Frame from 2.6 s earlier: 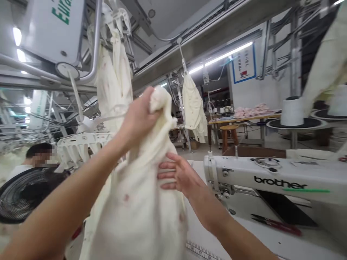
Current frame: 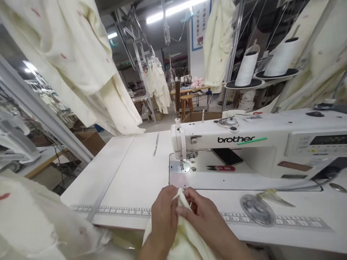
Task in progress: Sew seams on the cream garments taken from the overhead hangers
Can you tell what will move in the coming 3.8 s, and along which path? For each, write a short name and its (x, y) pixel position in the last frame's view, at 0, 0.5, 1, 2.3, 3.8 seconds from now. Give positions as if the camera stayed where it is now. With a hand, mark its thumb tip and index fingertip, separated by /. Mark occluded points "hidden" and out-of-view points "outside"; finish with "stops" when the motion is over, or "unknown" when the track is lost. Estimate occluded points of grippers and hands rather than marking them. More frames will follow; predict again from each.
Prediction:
cream garment with pink prints: (183, 237) (185, 216) (189, 215) (189, 215) (189, 210)
left hand: (172, 196)/(176, 192) (179, 174)/(178, 176) (179, 167)/(180, 168) (178, 165)/(178, 165) (178, 163)/(177, 163)
right hand: (181, 201)/(187, 207) (185, 173)/(186, 178) (189, 167)/(189, 170) (189, 165)/(189, 168) (192, 160)/(191, 163)

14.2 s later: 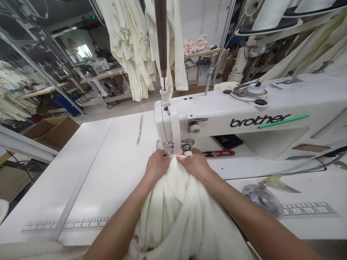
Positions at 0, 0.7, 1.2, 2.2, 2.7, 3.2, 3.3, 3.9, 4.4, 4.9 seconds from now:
cream garment with pink prints: (182, 217) (180, 203) (183, 211) (183, 221) (180, 219) (185, 223) (183, 221) (187, 228) (180, 222) (179, 210)

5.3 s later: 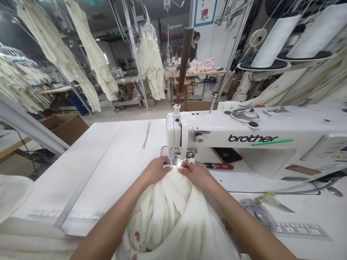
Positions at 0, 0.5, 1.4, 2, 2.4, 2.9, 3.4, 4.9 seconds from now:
cream garment with pink prints: (173, 218) (173, 214) (176, 203) (178, 216) (178, 217) (179, 218) (180, 224) (178, 226)
left hand: (170, 166)/(170, 167) (173, 175)/(172, 176) (171, 167)/(173, 170) (172, 163)/(172, 165) (172, 162)/(173, 164) (171, 162)/(172, 162) (170, 161)/(172, 161) (170, 159)/(171, 158)
right hand: (182, 168)/(184, 172) (181, 174)/(181, 176) (182, 167)/(181, 170) (183, 165)/(183, 166) (184, 164)/(184, 167) (184, 163)/(184, 166) (182, 160)/(184, 166) (183, 161)/(183, 162)

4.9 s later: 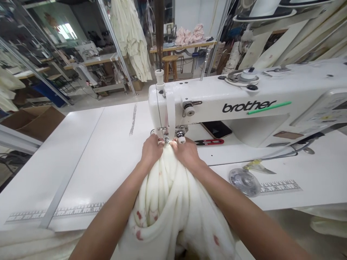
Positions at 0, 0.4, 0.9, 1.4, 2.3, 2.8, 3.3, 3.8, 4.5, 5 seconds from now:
cream garment with pink prints: (173, 204) (172, 202) (174, 199) (168, 234) (172, 243) (173, 245) (170, 222) (170, 203) (172, 198) (174, 202)
left hand: (161, 142)/(162, 141) (162, 143)/(163, 143) (162, 143)/(164, 142) (166, 183)/(162, 186) (158, 191)/(168, 186) (156, 195)/(171, 192) (169, 169)/(168, 172) (163, 149)/(164, 152) (163, 145)/(164, 146) (163, 143)/(163, 146)
right hand: (175, 143)/(175, 144) (174, 143)/(175, 145) (174, 143)/(175, 144) (178, 173)/(179, 179) (189, 192)/(181, 195) (189, 201)/(179, 205) (178, 165)/(179, 169) (174, 148)/(174, 150) (177, 146)/(175, 148) (176, 145)/(176, 147)

